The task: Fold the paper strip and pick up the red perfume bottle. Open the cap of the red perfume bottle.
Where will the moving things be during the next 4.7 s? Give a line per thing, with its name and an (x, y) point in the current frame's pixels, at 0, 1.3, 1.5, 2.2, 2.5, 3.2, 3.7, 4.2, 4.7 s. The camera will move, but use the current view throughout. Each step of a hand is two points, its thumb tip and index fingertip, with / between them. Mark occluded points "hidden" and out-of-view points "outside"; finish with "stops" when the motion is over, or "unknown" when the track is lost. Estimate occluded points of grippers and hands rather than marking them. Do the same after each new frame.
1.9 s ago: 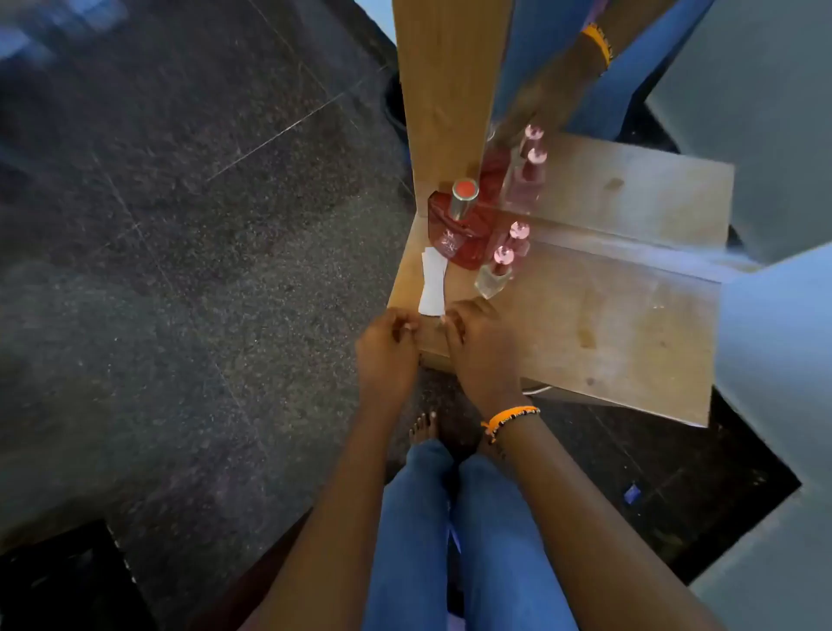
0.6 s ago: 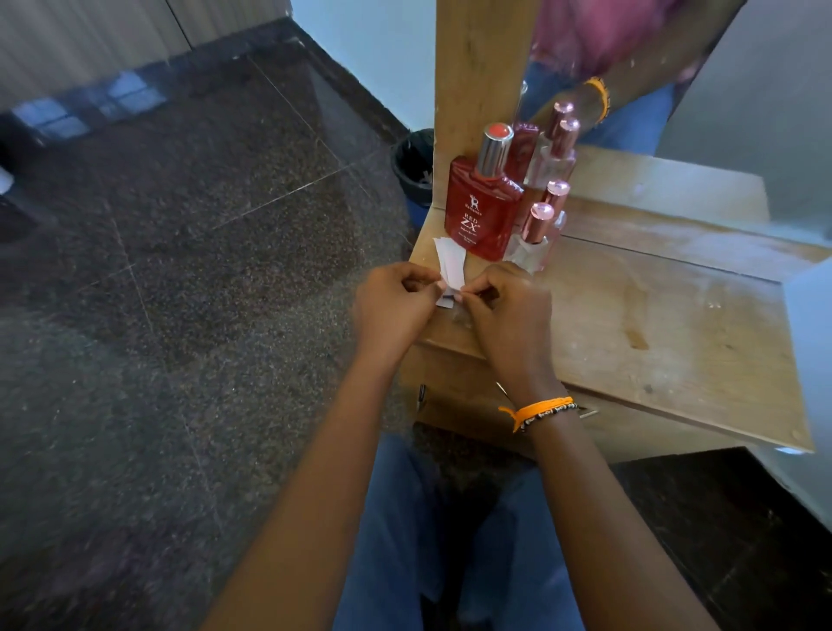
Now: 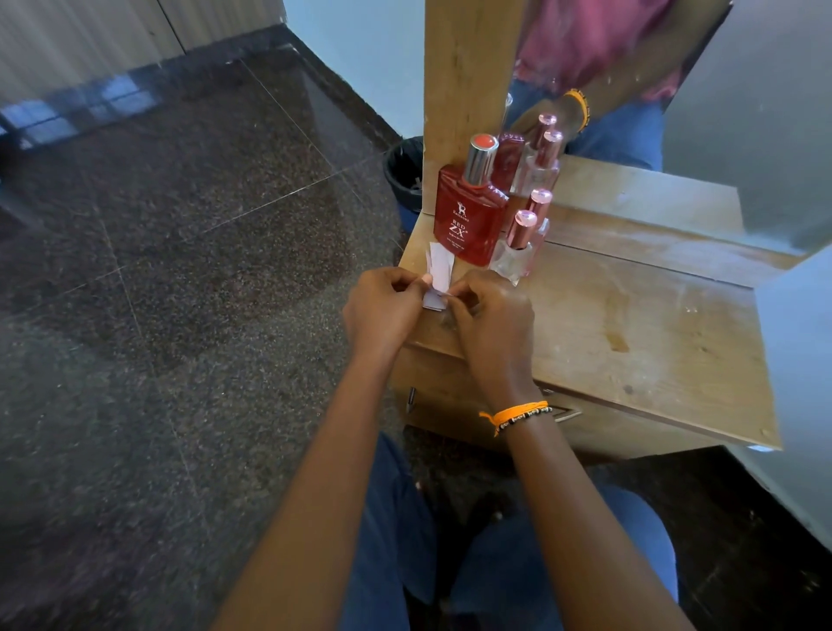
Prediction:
red perfume bottle: (468, 217) (468, 217) (468, 217) (465, 215) (469, 212) (466, 237) (489, 339) (504, 345) (515, 348)
silver perfume cap with red top: (480, 159) (480, 159) (480, 159) (483, 152) (488, 144) (509, 145) (516, 274) (540, 284) (559, 298)
white paper strip: (441, 272) (447, 279) (443, 287) (445, 267) (435, 252) (447, 307) (473, 287) (495, 292) (500, 296)
left hand: (429, 270)/(433, 283) (455, 271)/(460, 293) (446, 279)/(453, 287) (442, 256)/(426, 250) (428, 264)/(444, 254) (463, 304)/(463, 285) (504, 359)/(493, 315) (514, 364)/(507, 323) (530, 370)/(521, 330)
right hand: (452, 295)/(452, 298) (464, 305)/(469, 305) (444, 295)/(464, 299) (467, 160)/(480, 140) (477, 155)/(485, 134) (490, 164)/(497, 110) (501, 293)/(505, 251) (509, 291)/(529, 261) (548, 309)/(546, 265)

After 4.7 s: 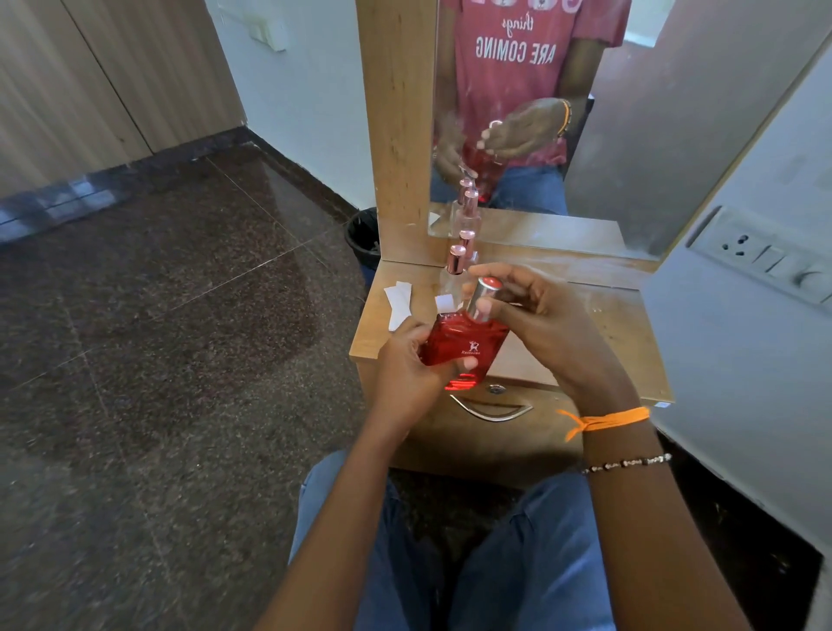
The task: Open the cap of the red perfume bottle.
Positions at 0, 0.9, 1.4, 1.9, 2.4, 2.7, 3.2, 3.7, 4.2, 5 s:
red perfume bottle: (464, 349) (467, 334) (469, 334) (477, 340) (480, 336) (481, 352) (480, 337) (469, 344) (467, 346) (525, 356)
silver perfume cap with red top: (482, 297) (495, 277) (490, 275) (497, 277) (505, 277) (499, 289) (511, 280) (524, 293) (510, 333) hidden
white paper strip: (445, 306) (446, 293) (447, 290) (462, 292) (459, 291) (470, 303) (459, 295) (447, 302) (444, 301) (441, 324)
left hand: (475, 359)/(464, 330) (482, 341)/(468, 315) (481, 338)/(471, 313) (482, 346)/(477, 322) (490, 341)/(480, 316) (484, 360)/(481, 333) (495, 345)/(480, 320) (478, 352)/(465, 331) (476, 351)/(462, 328) (447, 321)/(456, 319)
right hand: (476, 305)/(469, 274) (469, 280)/(489, 267) (479, 288)/(483, 253) (485, 281)/(486, 257) (488, 283)/(500, 263) (493, 297)/(482, 264) (487, 284)/(491, 257) (505, 302)/(509, 280) (504, 346)/(505, 301) (521, 324)/(549, 274)

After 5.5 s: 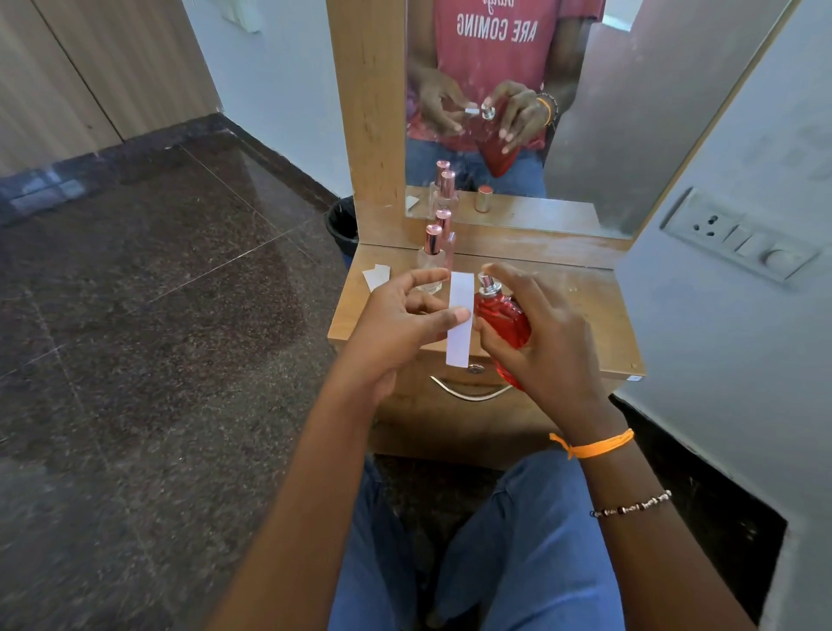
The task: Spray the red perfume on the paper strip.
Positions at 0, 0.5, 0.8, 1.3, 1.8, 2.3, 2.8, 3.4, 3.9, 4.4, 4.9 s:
red perfume bottle: (504, 332) (517, 340) (518, 343) (512, 324) (516, 316) (516, 315) (519, 335) (520, 325) (521, 334) (519, 328) (534, 324)
left hand: (465, 310)/(452, 270) (461, 295)/(465, 300) (464, 285)/(466, 295) (464, 291)/(467, 294) (465, 304)/(472, 303) (468, 305)/(475, 299) (466, 305)/(472, 298) (468, 310)/(473, 300) stops
right hand: (476, 321)/(492, 262) (489, 313)/(501, 252) (492, 314)/(498, 256) (484, 327)/(478, 276) (491, 322)/(484, 281) (490, 322)/(487, 278) (486, 324)/(485, 264) (485, 326)/(485, 276) (487, 332)/(484, 274) (484, 331)/(481, 281) (496, 324)/(492, 262)

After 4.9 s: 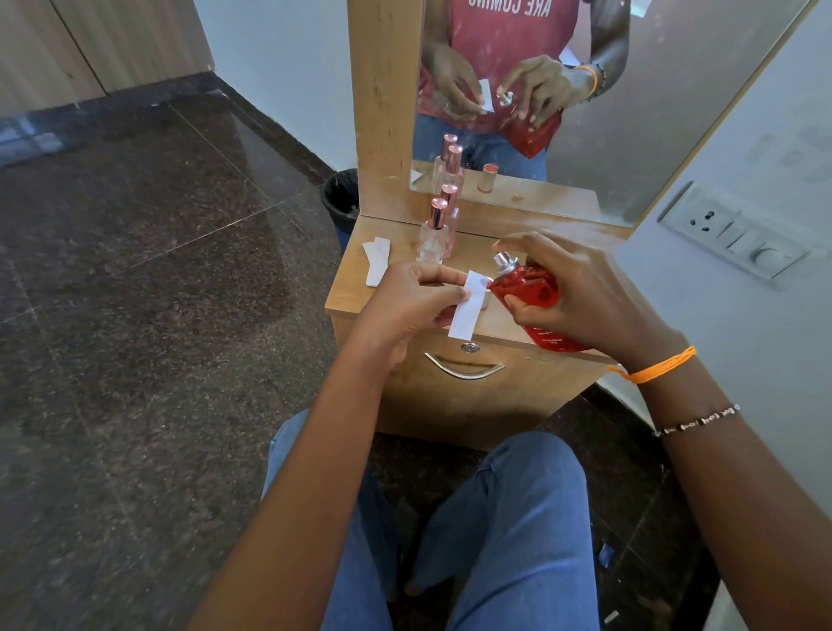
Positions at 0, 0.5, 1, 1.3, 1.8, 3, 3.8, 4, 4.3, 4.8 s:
red perfume bottle: (536, 303) (530, 321) (521, 282) (516, 281) (515, 282) (538, 296) (542, 283) stops
white paper strip: (468, 306) (470, 299) (458, 299) (454, 299) (458, 298) (472, 323) (481, 321) (483, 322) (480, 319) (451, 306)
left hand: (468, 288)/(473, 276) (472, 276)/(471, 278) (468, 275)/(469, 276) (467, 280)/(470, 279) (472, 285)/(472, 282) (472, 307)/(458, 294) (481, 305)/(462, 291) (484, 305)/(464, 292) (479, 303)/(460, 294) (446, 299)/(443, 292)
right hand: (497, 302)/(498, 238) (513, 293)/(515, 237) (492, 281)/(482, 240) (495, 274)/(478, 247) (497, 273)/(480, 250) (537, 278)/(565, 240) (540, 275)/(578, 237) (541, 279)/(580, 239) (574, 276)/(607, 261) (487, 295)/(483, 281)

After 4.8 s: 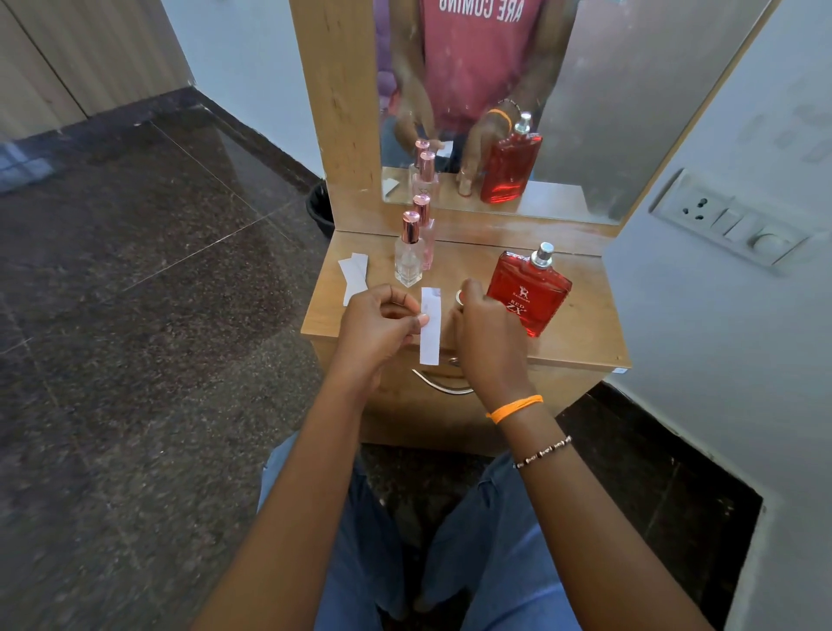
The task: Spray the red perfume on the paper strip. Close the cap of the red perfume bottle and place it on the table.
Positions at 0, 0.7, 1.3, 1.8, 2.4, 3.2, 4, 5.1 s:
silver perfume cap with red top: (462, 299) (525, 324) (571, 236) (545, 247) stops
white paper strip: (430, 325) (467, 290) stops
left hand: (426, 317)/(420, 311) (454, 286)/(465, 275) (512, 258)/(517, 230) (533, 280)/(532, 250) (540, 280)/(533, 249) (538, 282)/(538, 253) (534, 286)/(539, 249) (533, 291)/(532, 266)
right hand: (470, 308)/(465, 294) (515, 327)/(530, 308) (567, 242)/(579, 203) (552, 247)/(534, 221) (556, 248)/(545, 236) (537, 249)/(543, 228) (540, 242)/(543, 234) (532, 238)/(564, 239)

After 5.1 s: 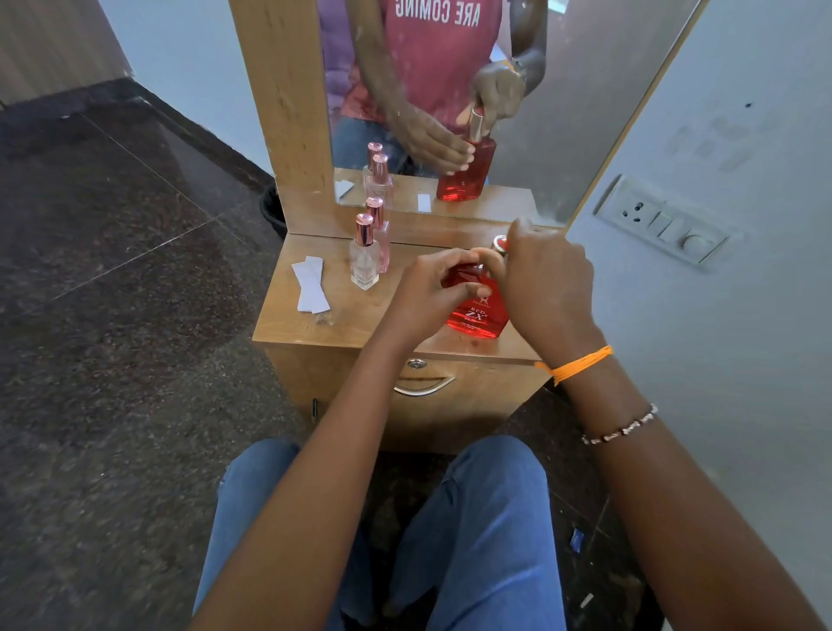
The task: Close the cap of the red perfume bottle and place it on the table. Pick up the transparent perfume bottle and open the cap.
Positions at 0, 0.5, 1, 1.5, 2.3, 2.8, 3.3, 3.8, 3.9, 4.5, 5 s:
red perfume bottle: (477, 302) (478, 305) (482, 305) (485, 303) (445, 250) stops
silver perfume cap with red top: (499, 250) (500, 251) (507, 255) (503, 261) (454, 203) stops
white paper strip: (311, 286) (311, 286) (311, 286) (311, 286) (311, 286) (311, 286) (304, 286) (313, 277) (325, 270) (297, 290) (313, 295)
left hand: (485, 292)/(485, 267) (487, 296)/(491, 269) (491, 295)/(490, 268) (419, 306)/(428, 274) (422, 326)/(427, 302) (382, 319)/(396, 323) (263, 314)/(288, 300) (266, 304)/(292, 299) (277, 301)/(298, 298) (294, 305)/(306, 292) (296, 312)/(304, 292)
right hand: (483, 241)/(513, 242) (475, 230)/(513, 237) (477, 241)/(519, 251) (481, 314)/(494, 274) (447, 260)/(456, 222) (470, 287)/(472, 277) (325, 313)/(312, 297) (333, 296)/(335, 299) (339, 296)/(339, 301) (321, 311)/(322, 313) (331, 302)/(328, 285)

